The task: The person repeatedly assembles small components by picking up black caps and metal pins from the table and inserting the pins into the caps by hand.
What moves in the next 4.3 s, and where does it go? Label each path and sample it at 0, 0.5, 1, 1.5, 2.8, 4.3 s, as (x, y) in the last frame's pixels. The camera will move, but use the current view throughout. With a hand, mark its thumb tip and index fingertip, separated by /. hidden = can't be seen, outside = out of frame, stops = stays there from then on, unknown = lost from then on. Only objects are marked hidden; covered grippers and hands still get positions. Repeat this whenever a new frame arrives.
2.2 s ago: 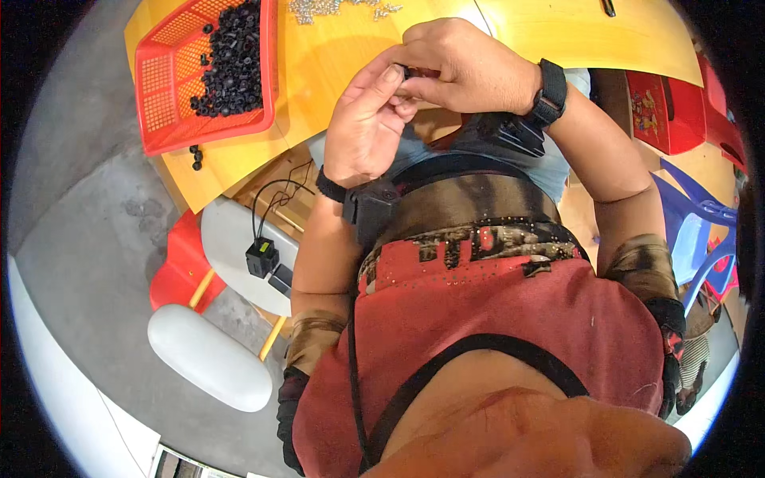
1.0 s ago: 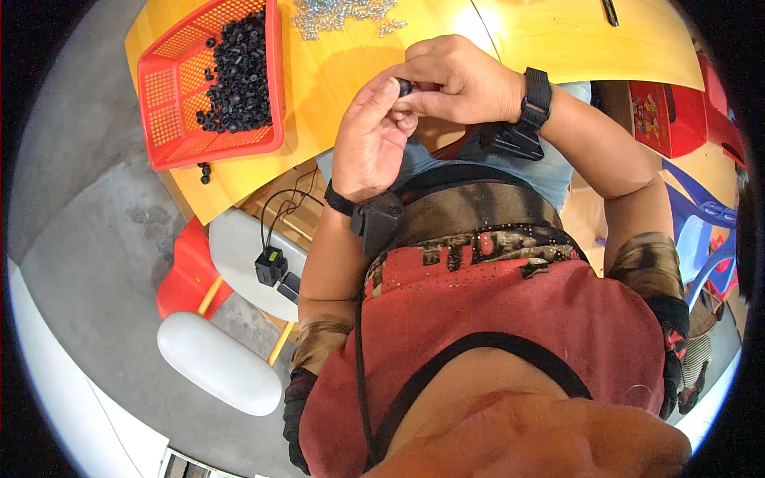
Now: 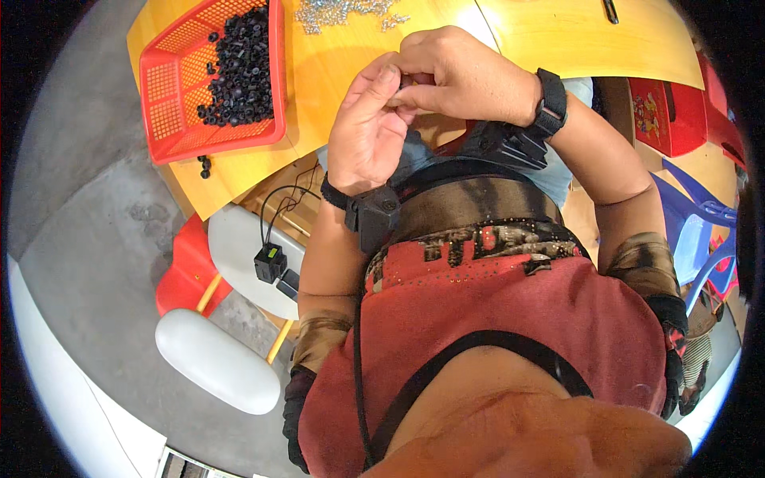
black plastic cap: (400, 78) (390, 73) (378, 72) hidden hidden (395, 116)
left hand: (387, 70)/(404, 56) (368, 64)/(386, 54) (354, 64)/(374, 51) (364, 73)/(386, 50) (364, 76)/(388, 65) (380, 147)/(392, 86)
right hand: (403, 102)/(386, 78) (392, 87)/(390, 62) (385, 83)/(377, 63) (392, 86)/(381, 65) (387, 82)/(372, 65) (348, 150)/(325, 108)

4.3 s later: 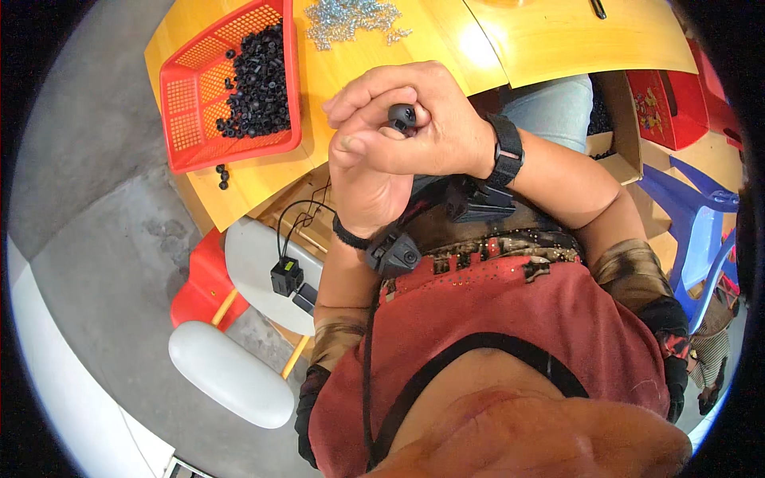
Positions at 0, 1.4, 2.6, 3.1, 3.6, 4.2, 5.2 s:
black plastic cap: (403, 117) (399, 89) hidden hidden hidden hidden hidden
left hand: (390, 144)/(399, 91) (372, 93)/(396, 84) (356, 75)/(371, 67) (362, 76)/(373, 65) (363, 79)/(374, 67) stops
right hand: (361, 151)/(339, 113) (404, 102)/(391, 75) outside (456, 46)/(448, 33) (412, 37)/(412, 33) (406, 47)/(404, 41) (423, 34)/(427, 32)

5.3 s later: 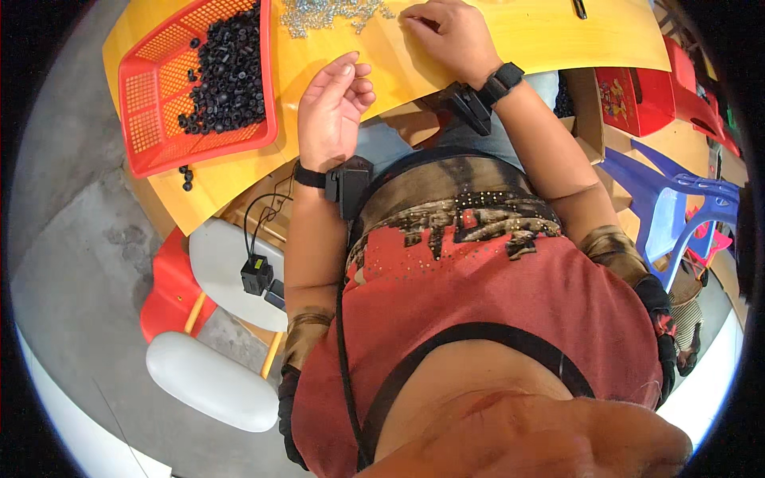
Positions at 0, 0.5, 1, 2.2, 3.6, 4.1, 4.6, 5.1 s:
right hand: (407, 20)/(410, 18) (400, 17)/(403, 14) (407, 26)/(416, 23) (391, 2)/(397, 3) outside (422, 13)/(425, 9) (384, 22)/(389, 21) outside/(394, 2)

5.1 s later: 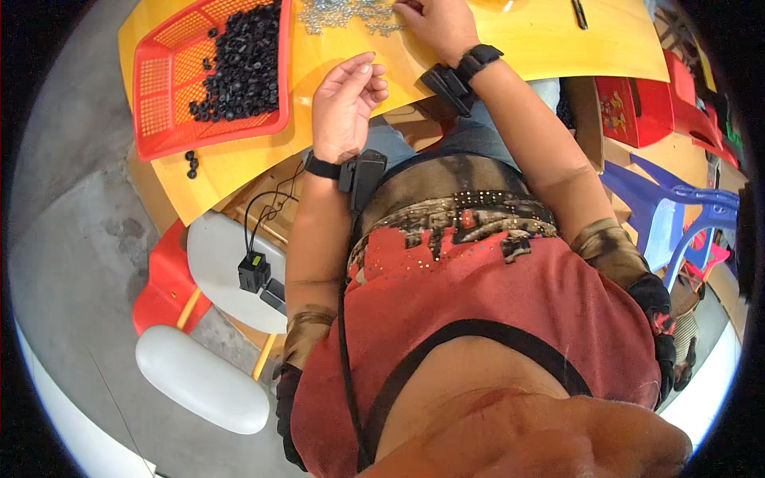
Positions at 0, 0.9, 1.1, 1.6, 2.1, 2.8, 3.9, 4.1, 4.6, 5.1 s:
small silver metal pin: hidden (411, 5) (413, 20) hidden hidden hidden (425, 76) (421, 79) (418, 85) (414, 91)
left hand: (363, 68)/(370, 57) (363, 67)/(366, 57) (366, 74)/(372, 61) (145, 139)/(152, 125) (179, 52)/(181, 59) (183, 51)/(181, 60) (377, 88)/(387, 68) (375, 93)/(388, 71) (381, 92)/(389, 72) (391, 94)/(396, 79)
right hand: (399, 4)/(406, 7) (416, 5)/(421, 7) (417, 20)/(420, 14) (413, 63)/(415, 58) (413, 72)/(414, 68) (404, 78)/(406, 74) (431, 78)/(435, 74) (428, 81)/(431, 77) (425, 87)/(429, 83) (423, 92)/(425, 86)

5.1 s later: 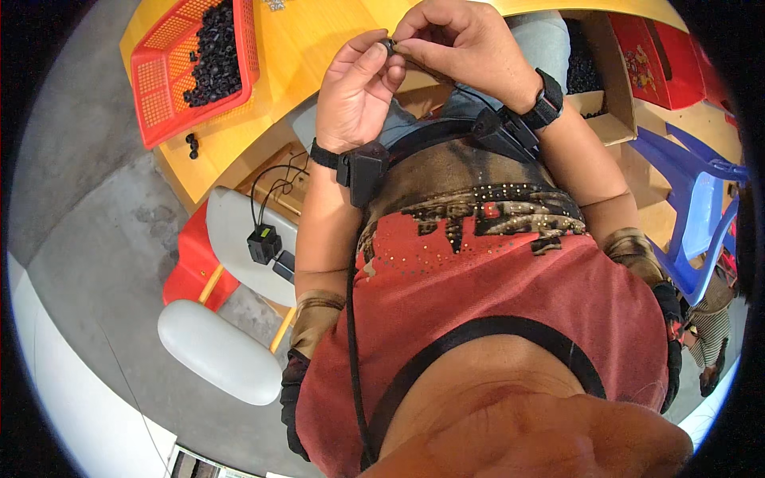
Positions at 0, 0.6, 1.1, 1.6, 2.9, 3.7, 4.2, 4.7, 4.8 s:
black plastic cap: (386, 47) (385, 45) (385, 41) (380, 32) (375, 31) (376, 36) (376, 37) (381, 37) (383, 38)
small silver metal pin: (394, 44) (390, 46) (388, 41) (383, 32) (378, 30) (378, 36) (379, 37) (385, 36) (387, 38)
left hand: (372, 52)/(378, 33) (371, 50)/(379, 32) (368, 45)/(378, 29) (361, 36)/(373, 21) (356, 34)/(366, 21) (358, 41)/(365, 25) (358, 43)/(364, 26) (364, 42)/(369, 26) (366, 43)/(371, 27)
right hand: (405, 43)/(407, 37) (405, 43)/(400, 31) (417, 30)/(408, 24) outside outside (411, 21)/(397, 13) (413, 25)/(399, 18) stops

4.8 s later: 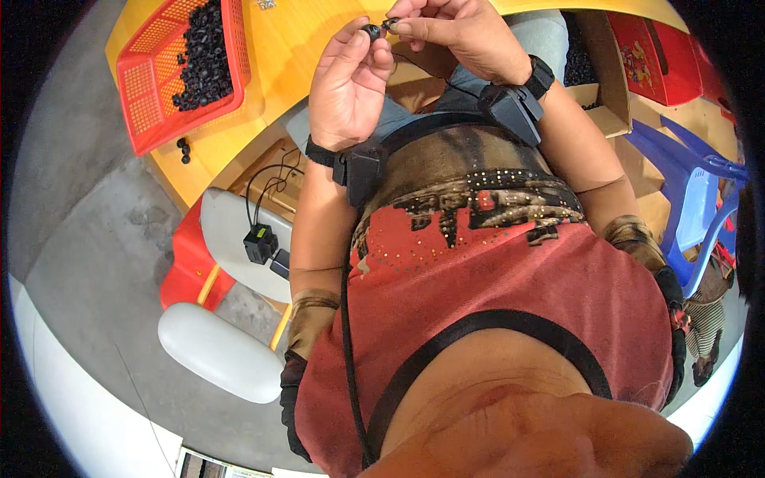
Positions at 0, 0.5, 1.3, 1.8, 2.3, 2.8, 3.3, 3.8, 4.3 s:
black plastic cap: (371, 32) (382, 27) (385, 30) (386, 29) (380, 29) (380, 35) (384, 26) stops
left hand: (353, 38)/(359, 22) (361, 34)/(371, 16) (367, 36)/(375, 18) stops

